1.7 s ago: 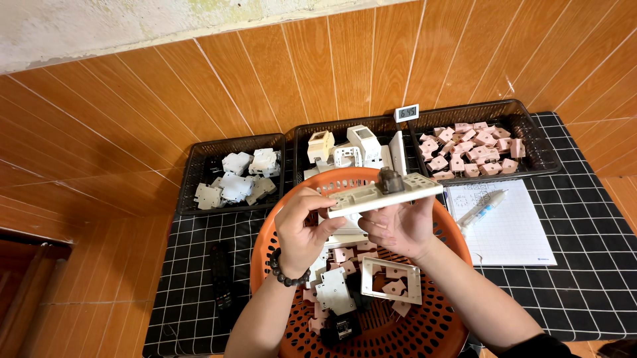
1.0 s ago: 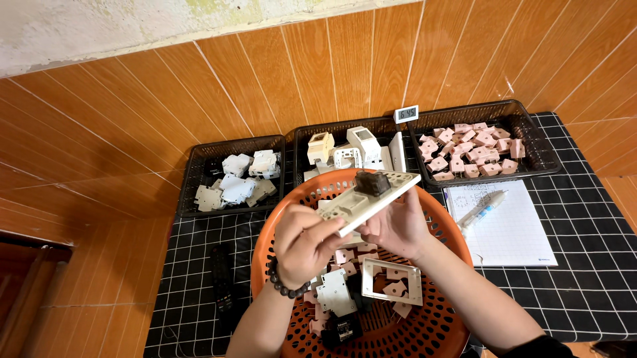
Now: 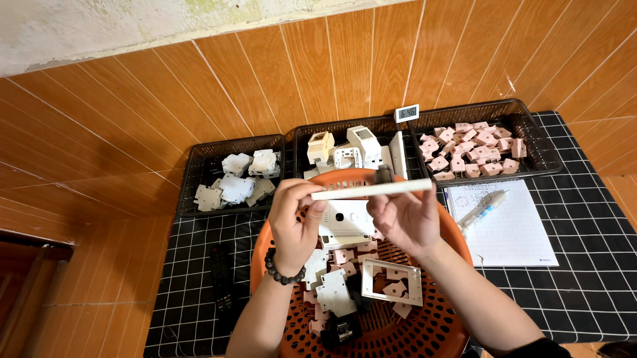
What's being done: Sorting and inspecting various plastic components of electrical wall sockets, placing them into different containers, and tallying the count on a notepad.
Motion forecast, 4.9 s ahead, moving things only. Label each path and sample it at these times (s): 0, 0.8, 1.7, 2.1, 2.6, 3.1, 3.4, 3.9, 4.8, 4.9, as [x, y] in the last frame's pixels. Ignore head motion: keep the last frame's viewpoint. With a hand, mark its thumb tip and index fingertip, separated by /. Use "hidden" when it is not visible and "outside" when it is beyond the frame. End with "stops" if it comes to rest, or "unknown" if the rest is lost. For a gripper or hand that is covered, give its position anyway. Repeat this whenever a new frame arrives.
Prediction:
white wall socket plate with dark module: [372, 188] [370, 202] [381, 206] [369, 203] [363, 204] [365, 204] [376, 201] [377, 192] [384, 186] [383, 186]
left hand: [318, 197]/[319, 188] [327, 189]/[328, 177] [360, 219]/[359, 188] [351, 210]/[355, 203] [341, 216]/[344, 216] [332, 213]/[331, 211] [337, 203]/[329, 198] [338, 214]/[325, 182] [353, 213]/[322, 160] [357, 215]/[323, 162]
right hand: [434, 181]/[374, 179] [409, 231]/[378, 183] [392, 207]/[396, 192] [382, 214]/[394, 194] [369, 215]/[389, 164] [396, 199]/[392, 170] [417, 205]/[415, 179] [414, 188]/[397, 190] [420, 185]/[406, 183] [418, 181]/[404, 183]

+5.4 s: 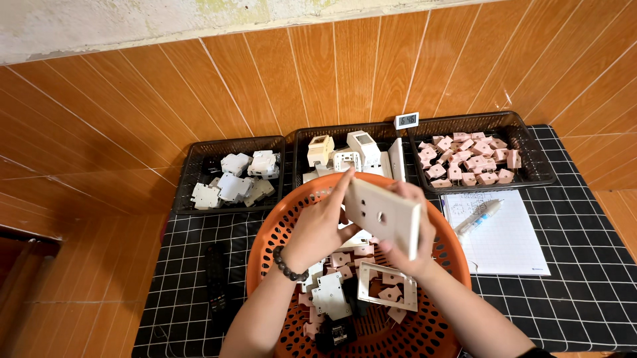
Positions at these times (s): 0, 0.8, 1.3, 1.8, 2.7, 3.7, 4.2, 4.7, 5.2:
white wall socket plate with dark module: [381, 215] [384, 206] [392, 201] [382, 199] [386, 203] [367, 196] [361, 204] [376, 196] [380, 187]
left hand: [358, 227]/[350, 166] [355, 235]/[351, 178] [371, 236]/[346, 167] [365, 226]/[325, 164] [369, 231]/[350, 177] [324, 195]/[314, 164] [339, 209]/[344, 166] [341, 195]/[329, 158] [360, 210]/[337, 167]
right hand: [376, 242]/[397, 189] [393, 219]/[405, 169] [422, 202]/[441, 156] [417, 206]/[410, 166] [415, 217]/[415, 173] [418, 189]/[384, 203] [384, 234]/[374, 195] [421, 193]/[394, 183] [428, 174]/[395, 163]

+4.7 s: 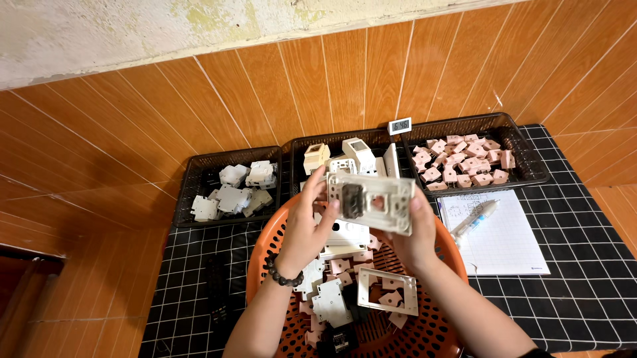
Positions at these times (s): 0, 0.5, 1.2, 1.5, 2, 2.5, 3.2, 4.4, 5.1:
white wall socket plate with dark module: [369, 202] [373, 193] [368, 193] [373, 194] [359, 201] [364, 200] [367, 199] [330, 159] [330, 159]
white and blue pen: [474, 219] [474, 219] [474, 219] [474, 219] [474, 219] [474, 219] [474, 219] hidden [475, 236]
left hand: [334, 203]/[321, 167] [352, 217]/[329, 175] [329, 198]/[327, 175] [330, 205]/[332, 183] [318, 205]/[324, 201] [311, 194]/[322, 187] [319, 195]/[325, 183] [312, 205]/[301, 193] [308, 205]/[299, 192]
right hand: [414, 198]/[387, 189] [420, 179]/[388, 169] [428, 195]/[390, 184] [426, 185]/[386, 180] [413, 190]/[378, 202] [418, 196]/[384, 199] [419, 199]/[376, 196] [367, 171]/[372, 168] [483, 239]/[475, 220]

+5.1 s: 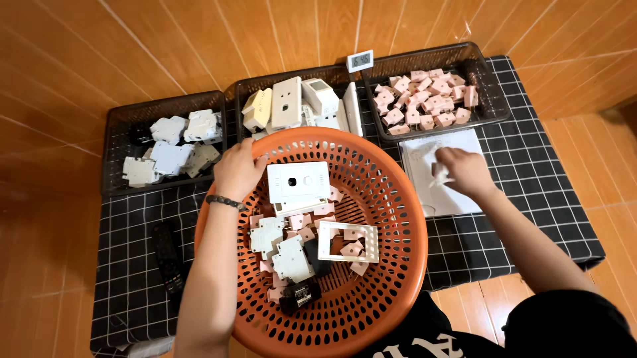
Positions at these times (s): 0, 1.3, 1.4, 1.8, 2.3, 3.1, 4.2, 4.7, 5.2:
white open rectangular socket frame: [348, 242] [348, 242] [348, 242] [348, 242] [348, 242] [332, 234] [335, 191] [332, 188] [343, 190]
white and blue pen: [439, 175] [484, 155] [484, 156] [484, 158] [428, 152] stops
left hand: [264, 157]/[252, 143] [268, 152]/[251, 141] [268, 153]/[251, 141] [268, 153]/[251, 141] [267, 154]/[251, 141] [269, 148]/[257, 140] [255, 234]/[262, 148] [291, 258]/[240, 154] [301, 199]/[278, 124]
right hand: [446, 178]/[440, 159] [463, 147]/[453, 146] [462, 147]/[453, 146] [463, 148]/[455, 145] [452, 162]/[448, 146] [340, 260]/[317, 216] [371, 232]/[394, 126] [364, 235]/[387, 126] [340, 232]/[402, 160]

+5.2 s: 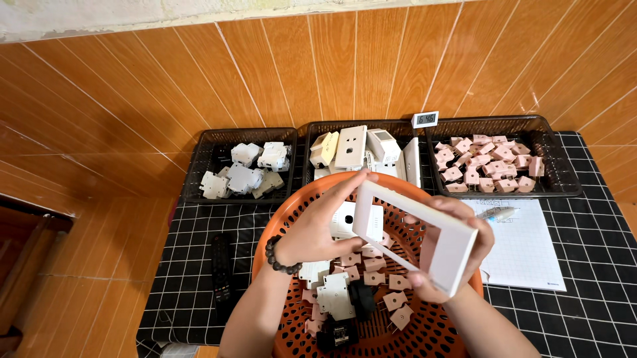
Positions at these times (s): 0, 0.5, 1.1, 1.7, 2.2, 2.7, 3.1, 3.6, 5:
white open rectangular socket frame: [412, 237] [397, 227] [388, 209] [414, 213] [375, 218] [367, 241] [351, 212] [380, 229] [386, 219]
left hand: [370, 238]/[365, 168] [363, 275]/[346, 188] [351, 240]/[332, 165] [377, 241]/[363, 176] [365, 266]/[316, 189] [386, 282]/[362, 212] [365, 244]/[335, 170] [393, 263]/[389, 203] [376, 254]/[349, 178]
right hand: [402, 277]/[477, 219] [435, 272]/[447, 188] [436, 255]/[428, 189] [459, 244]/[474, 178] [412, 227]/[407, 167] [344, 264]/[350, 198] [347, 261]/[354, 206] [351, 252]/[363, 201] [392, 240]/[379, 220]

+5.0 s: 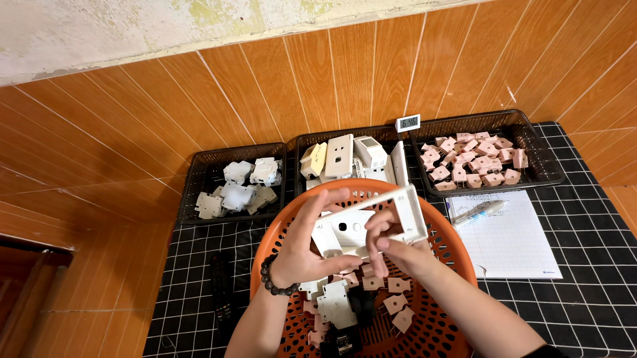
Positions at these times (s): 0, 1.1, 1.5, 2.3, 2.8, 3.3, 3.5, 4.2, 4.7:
white open rectangular socket frame: [370, 225] [385, 215] [381, 211] [373, 216] [381, 212] [381, 225] [379, 218] [384, 206] [378, 202]
left hand: [362, 260]/[327, 188] [362, 254]/[327, 182] [358, 244]/[325, 178] [353, 255]/[318, 179] [356, 242]/[340, 184] [348, 237]/[346, 177] [346, 237]/[337, 180] [357, 248]/[332, 179] [352, 243]/[323, 172]
right hand: [379, 245]/[364, 226] [455, 217]/[420, 217] [444, 204]/[412, 213] [428, 202]/[404, 218] [450, 211]/[413, 220] [444, 243]/[403, 236] [444, 232]/[407, 231] [440, 185]/[408, 203] [427, 184]/[403, 201]

